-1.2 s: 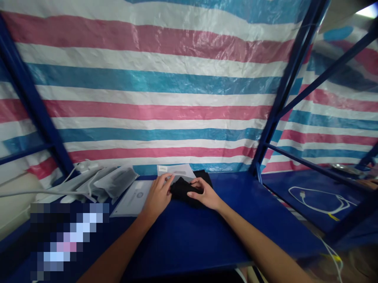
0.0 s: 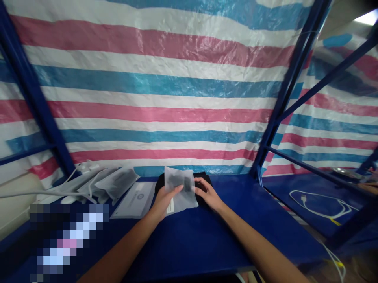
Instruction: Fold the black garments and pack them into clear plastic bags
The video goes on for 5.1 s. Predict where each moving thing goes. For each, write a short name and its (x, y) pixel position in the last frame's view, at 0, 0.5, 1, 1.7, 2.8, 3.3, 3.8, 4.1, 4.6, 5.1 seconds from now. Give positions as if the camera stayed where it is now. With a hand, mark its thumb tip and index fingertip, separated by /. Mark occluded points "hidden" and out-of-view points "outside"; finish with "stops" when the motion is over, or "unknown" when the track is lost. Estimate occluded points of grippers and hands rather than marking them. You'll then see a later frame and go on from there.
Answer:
small folded black garment: (184, 185) (179, 190) (178, 189) hidden hidden hidden hidden hidden hidden hidden
frosted plastic bag with white label: (180, 189) (177, 190) (176, 189) (181, 179) (173, 181) (188, 186) (188, 184) (167, 181) (134, 182) (141, 187)
black garment with orange logo: (200, 177) (200, 177) (200, 177) (200, 177) (200, 177) (200, 177) (200, 177) (200, 177) (200, 177) (186, 187)
left hand: (184, 186)/(183, 182) (182, 186)/(183, 184) (181, 184)/(182, 182) (179, 186)/(173, 173) (196, 186)/(197, 186) (182, 179)/(185, 181) (177, 181)/(178, 181) (157, 173)/(158, 174) (123, 182)/(124, 176) (164, 199)/(177, 194)
right hand: (192, 189)/(193, 184) (190, 195)/(191, 189) (187, 198)/(193, 197) (199, 184)/(201, 184) (196, 187)/(199, 180) (202, 180)/(206, 178) (208, 177)/(211, 173) (208, 176)/(209, 172) (194, 202)/(194, 192) (210, 208)/(202, 197)

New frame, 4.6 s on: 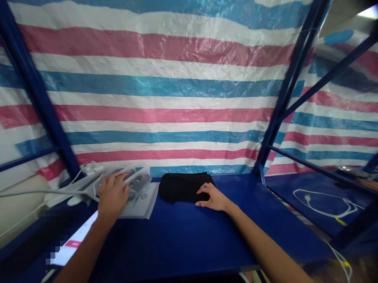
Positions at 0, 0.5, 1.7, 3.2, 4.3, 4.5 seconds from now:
frosted plastic bag with white label: (138, 183) (145, 187) stops
black garment with orange logo: (184, 187) (189, 187) (195, 197) (194, 224) (192, 199) (192, 205)
left hand: (127, 183)/(128, 177) (167, 200)/(179, 194) (175, 191)/(175, 193) (197, 280)/(205, 262) (193, 189)/(193, 183) (192, 194)/(191, 190)
right hand: (197, 203)/(197, 193) (213, 208)/(205, 197) (220, 183)/(219, 179) (195, 237)/(181, 202) (199, 190)/(200, 180) (197, 196)/(196, 186)

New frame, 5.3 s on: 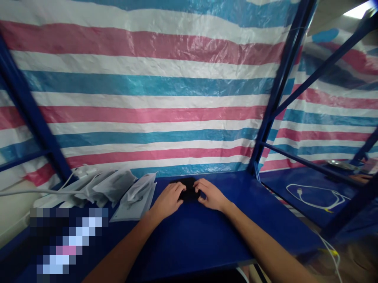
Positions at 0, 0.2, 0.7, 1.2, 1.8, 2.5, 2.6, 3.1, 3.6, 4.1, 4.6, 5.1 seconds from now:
black garment with orange logo: (188, 189) (187, 191) (185, 189) (187, 189) (188, 193) (191, 209) (190, 211) (189, 200) (183, 201) (192, 207) (189, 211) (182, 189)
left hand: (180, 198)/(187, 193) (185, 205)/(187, 199) (188, 193)/(187, 199) (184, 194)/(189, 192) (181, 202)/(188, 193) (186, 216)/(185, 219) (184, 205)/(182, 217) (195, 232)/(200, 218) (190, 221)/(195, 215) (190, 235)/(191, 206) (189, 203)/(189, 198) (182, 187)/(179, 179)
right hand: (201, 197)/(197, 194) (198, 203)/(197, 198) (195, 196)/(192, 187) (192, 200)/(189, 191) (195, 206)/(189, 191) (195, 190)/(195, 180) (193, 198)/(192, 187) (194, 193)/(194, 182) (190, 214)/(184, 208) (192, 203)/(190, 193) (195, 208)/(189, 197) (194, 196)/(191, 176)

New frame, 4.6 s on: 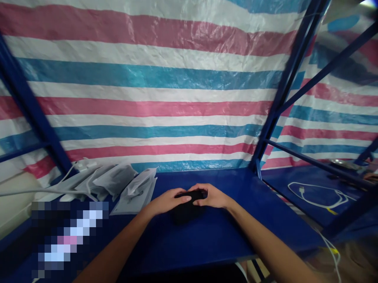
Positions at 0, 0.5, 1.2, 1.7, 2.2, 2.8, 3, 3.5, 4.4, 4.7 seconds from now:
black garment with orange logo: (188, 207) (182, 185) (198, 180) (195, 177) (189, 180) (188, 182) (192, 178) (209, 170) (203, 198) (195, 196)
frosted plastic bag with printed logo: (132, 204) (132, 204) (126, 203) (167, 190) (165, 198) (160, 201) (171, 192) (185, 182) (181, 180) (180, 173)
left hand: (189, 199)/(189, 194) (183, 183)/(179, 175) (155, 187)/(156, 179) (173, 188)/(178, 183) (188, 192)/(187, 192) (188, 193)/(189, 194) (184, 194)/(186, 194) (177, 193)/(181, 191) (174, 193)/(184, 187) (174, 194)/(185, 179)
right hand: (194, 204)/(189, 193) (194, 192)/(192, 172) (196, 185)/(196, 174) (193, 187)/(191, 177) (192, 190)/(188, 189) (193, 192)/(189, 193) (197, 187)/(194, 188) (212, 176)/(208, 175) (207, 181)/(201, 192) (197, 188)/(190, 191)

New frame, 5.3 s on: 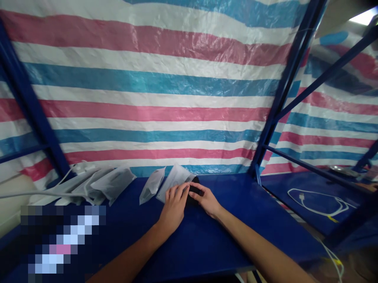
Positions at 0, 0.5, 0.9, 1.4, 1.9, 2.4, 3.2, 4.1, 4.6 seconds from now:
black garment with orange logo: (193, 191) (193, 187) (192, 188) (182, 201) (180, 200) (185, 195) hidden hidden hidden
frosted plastic bag with printed logo: (175, 181) (173, 187) (179, 191) (183, 200) (180, 199) (177, 201) (186, 195) (187, 191) (145, 183)
left hand: (178, 203)/(192, 186) (188, 209)/(204, 192) (179, 188)/(170, 173) (187, 194)/(183, 187) (184, 191)/(181, 188) (179, 186)/(185, 188) (185, 198)/(191, 193) (176, 187)/(179, 191) (141, 182)/(143, 180)
right hand: (189, 193)/(187, 183) (187, 198)/(185, 182) (190, 199)/(189, 182) (187, 206)/(180, 191) (189, 197)/(185, 193) (193, 195)/(189, 185) (190, 199)/(185, 191) (206, 179)/(204, 177) (204, 183)/(204, 177)

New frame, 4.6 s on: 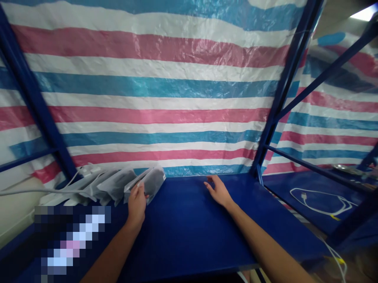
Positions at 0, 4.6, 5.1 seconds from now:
frosted plastic bag with printed logo: (148, 184) (166, 193) (166, 193)
right hand: (206, 183)/(206, 178) (188, 207)/(184, 201) (189, 206)/(185, 201)

